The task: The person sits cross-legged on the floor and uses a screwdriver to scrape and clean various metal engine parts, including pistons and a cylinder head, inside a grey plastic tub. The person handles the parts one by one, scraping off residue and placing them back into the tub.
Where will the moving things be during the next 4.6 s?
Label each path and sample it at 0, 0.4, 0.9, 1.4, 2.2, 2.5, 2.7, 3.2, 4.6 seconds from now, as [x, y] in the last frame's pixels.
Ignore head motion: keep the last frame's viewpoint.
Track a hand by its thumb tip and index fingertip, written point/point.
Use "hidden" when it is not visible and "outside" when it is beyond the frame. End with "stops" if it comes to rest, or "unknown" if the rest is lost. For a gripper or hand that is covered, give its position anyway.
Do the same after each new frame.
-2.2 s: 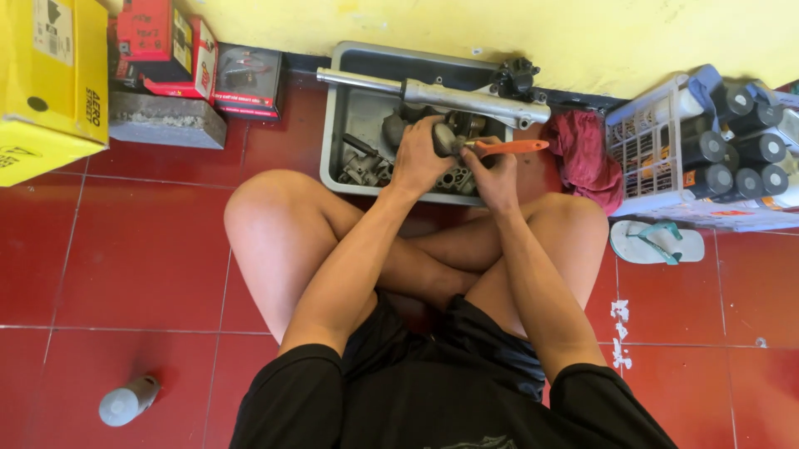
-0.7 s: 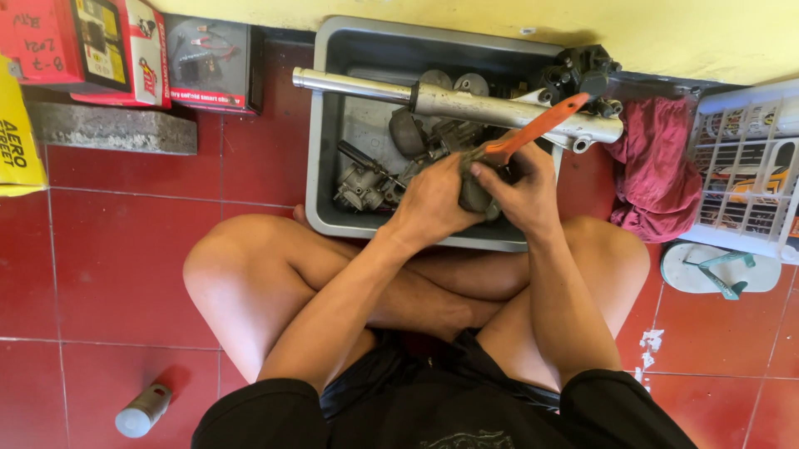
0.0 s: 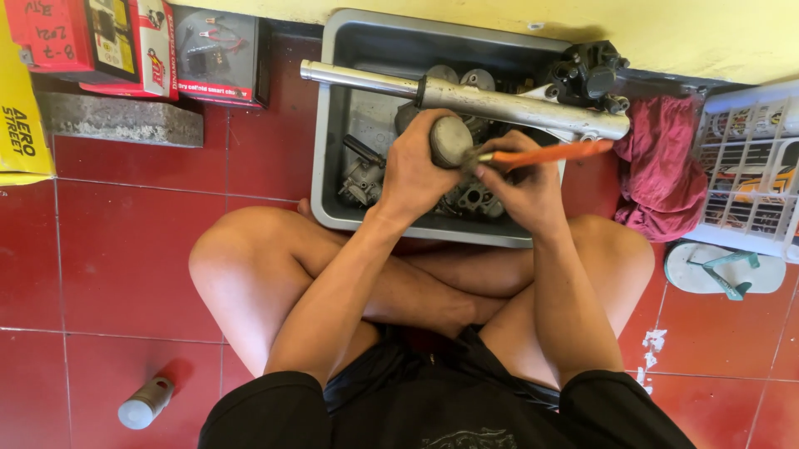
orange-handled brush: [539, 155] [538, 147] [554, 132] [545, 150] [539, 152] [536, 154] [516, 167] [535, 155] [533, 161]
left hand: [463, 166]/[455, 116] [477, 182]/[467, 131] [484, 165]/[472, 124] [477, 142]/[441, 123] [445, 132]/[457, 126] [445, 135]/[457, 128] [445, 131]/[457, 126] [445, 133]/[459, 129] [471, 125]/[461, 116]
right hand: [473, 169]/[481, 154] [473, 167]/[483, 158] [490, 152]/[507, 162] [477, 157]/[489, 145] [470, 172]/[478, 164] [466, 171]/[476, 161] [450, 193]/[461, 182] [466, 173]/[477, 163] [459, 163]/[473, 153]

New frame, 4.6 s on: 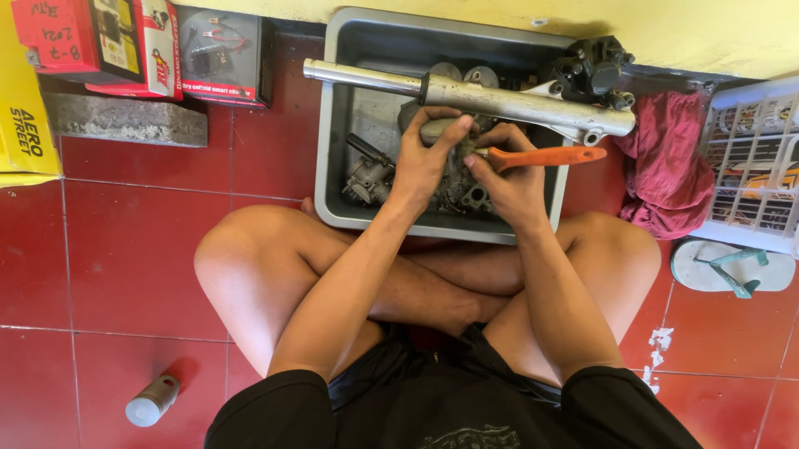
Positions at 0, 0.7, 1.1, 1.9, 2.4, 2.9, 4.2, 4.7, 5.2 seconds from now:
orange-handled brush: [537, 157] [520, 170] [531, 149] [528, 159] [550, 144] [527, 170] [497, 168] [131, 366] [168, 333]
grey cylindrical metal piston: [443, 135] [437, 132] [435, 133] [435, 135] [446, 137] [449, 138] [397, 199] [159, 372] [200, 349]
left hand: [475, 121]/[464, 112] [452, 114]/[446, 112] [450, 112]/[447, 114] [451, 116]/[449, 118] [465, 118]/[466, 116] [423, 111]/[450, 119] [436, 189]/[412, 122] [178, 364]/[70, 387] [213, 359]/[149, 359]
right hand: [462, 159]/[476, 150] [453, 174]/[466, 163] [459, 154]/[474, 141] [455, 156]/[468, 145] [473, 147]/[486, 133] [462, 179]/[473, 165] [461, 182]/[460, 144] [125, 423]/[115, 408] [170, 368]/[174, 357]

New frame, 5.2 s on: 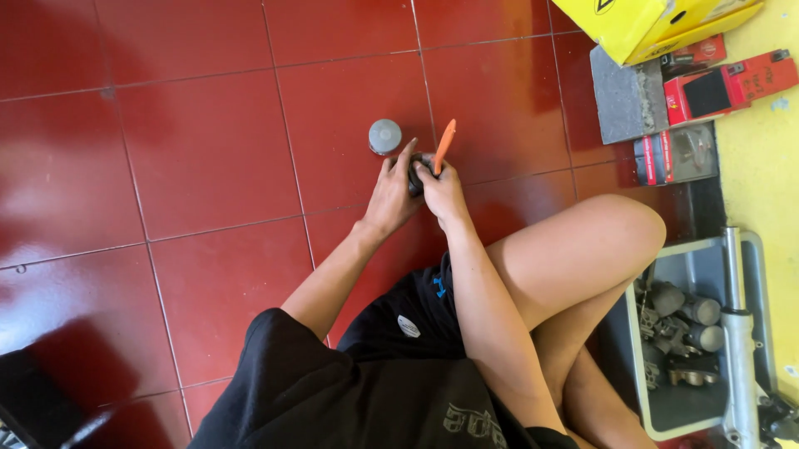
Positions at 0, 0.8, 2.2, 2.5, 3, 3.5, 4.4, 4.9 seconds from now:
orange-handled brush: [443, 148] [480, 145] outside outside outside outside outside outside
grey cylindrical metal piston: [419, 173] [425, 153] [347, 130] stops
grey cast-metal carburetor cover: [706, 244] [706, 244] [706, 244] [706, 244] [712, 282] [742, 308] [797, 387] [778, 371]
left hand: [426, 196]/[414, 141] [408, 169]/[382, 138] [588, 180]/[588, 147] [779, 323]/[794, 294] [753, 325]/[756, 279] [779, 370]/[787, 325] outside outside
right hand: [412, 164]/[414, 159] [444, 151]/[443, 144] outside outside outside outside outside outside

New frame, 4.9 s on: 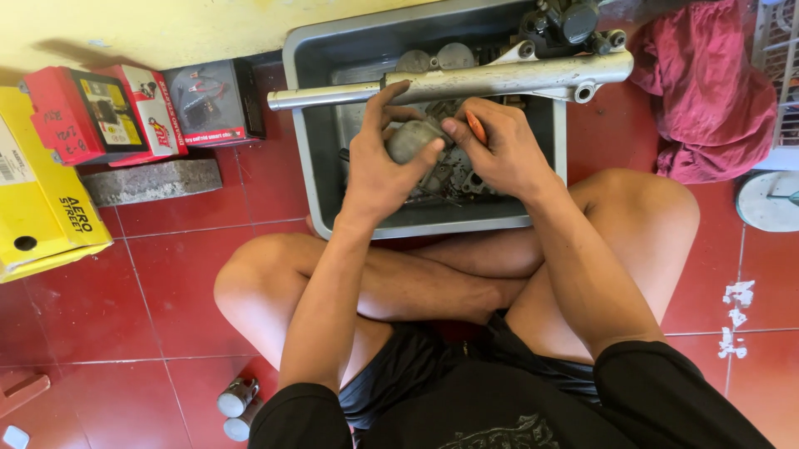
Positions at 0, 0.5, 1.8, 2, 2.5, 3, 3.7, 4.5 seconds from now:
orange-handled brush: [476, 126] [497, 104] [492, 116] [510, 109] [505, 108] [495, 115] [503, 113] [502, 113]
grey cast-metal carburetor cover: [415, 141] [424, 129] stops
left hand: [440, 145]/[402, 83] [462, 154]/[416, 88] [439, 157]/[439, 129] stops
right hand: [447, 116]/[467, 144] [467, 95]/[473, 132] [459, 120]/[463, 123] [470, 121]/[469, 107] [471, 106]/[463, 106] [459, 111]/[464, 132] [468, 106]/[461, 116] [471, 101]/[468, 119]

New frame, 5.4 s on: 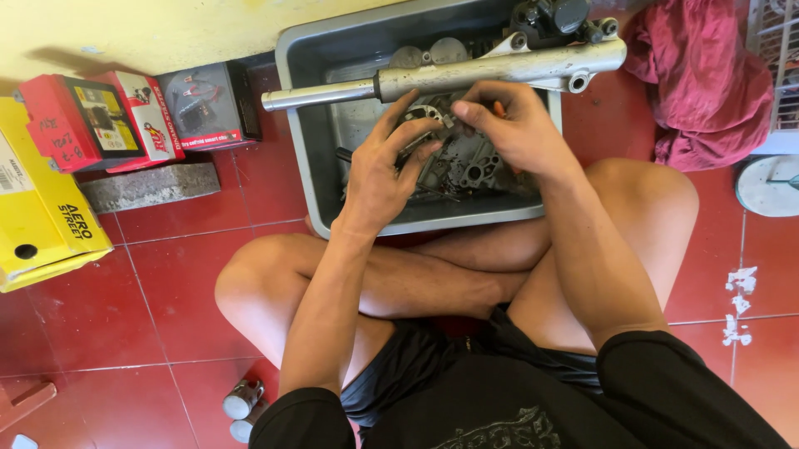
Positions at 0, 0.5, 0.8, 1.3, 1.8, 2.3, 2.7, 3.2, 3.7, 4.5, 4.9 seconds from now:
orange-handled brush: [498, 110] [502, 115] [511, 121] [513, 122] [507, 117] [506, 112] [506, 119] [506, 123] hidden hidden hidden
grey cast-metal carburetor cover: [422, 127] [423, 146] [421, 148] [421, 147] [421, 144] [419, 145] [402, 137] [409, 142] [413, 146] stops
small metal screw: hidden hidden hidden hidden [460, 105] [454, 112] [449, 118] [445, 132] hidden hidden hidden
left hand: [438, 150]/[437, 127] [422, 132]/[432, 129] [415, 127]/[431, 131] [412, 126]/[427, 132] [414, 123]/[425, 129] [414, 127]/[425, 132] [392, 115]/[407, 119] [398, 123]/[410, 126] [403, 120]/[418, 123] [408, 124]/[411, 124] [405, 121]/[420, 124]
right hand: [460, 107]/[460, 123] [464, 103]/[468, 128] [462, 121]/[462, 110] [466, 119]/[466, 110] [460, 117]/[459, 103] [460, 111]/[462, 105] [452, 129]/[454, 112] [453, 136]/[451, 127] [456, 106]/[474, 153] [459, 127]/[460, 123] [454, 110]/[469, 149]

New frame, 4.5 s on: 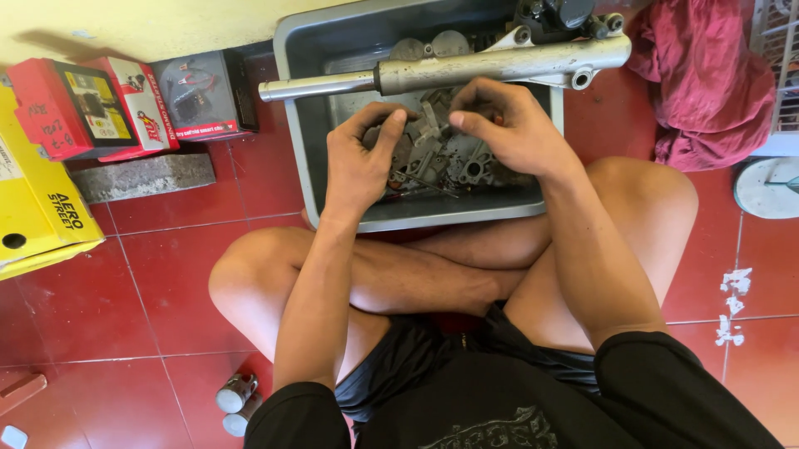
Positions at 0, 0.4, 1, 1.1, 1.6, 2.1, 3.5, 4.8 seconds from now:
left hand: [404, 118]/[408, 118] [402, 115]/[417, 118] [395, 112]/[411, 115] [395, 111]/[411, 115] [403, 119]/[412, 121] [404, 118]/[412, 119] [403, 115]/[416, 120] [447, 158]/[433, 111]
right hand: [457, 121]/[458, 118] [452, 103]/[467, 144] [450, 108]/[464, 144] [445, 111]/[454, 134] [448, 114]/[467, 143] [456, 120]/[455, 107] [447, 108]/[467, 152] [464, 93]/[457, 122]

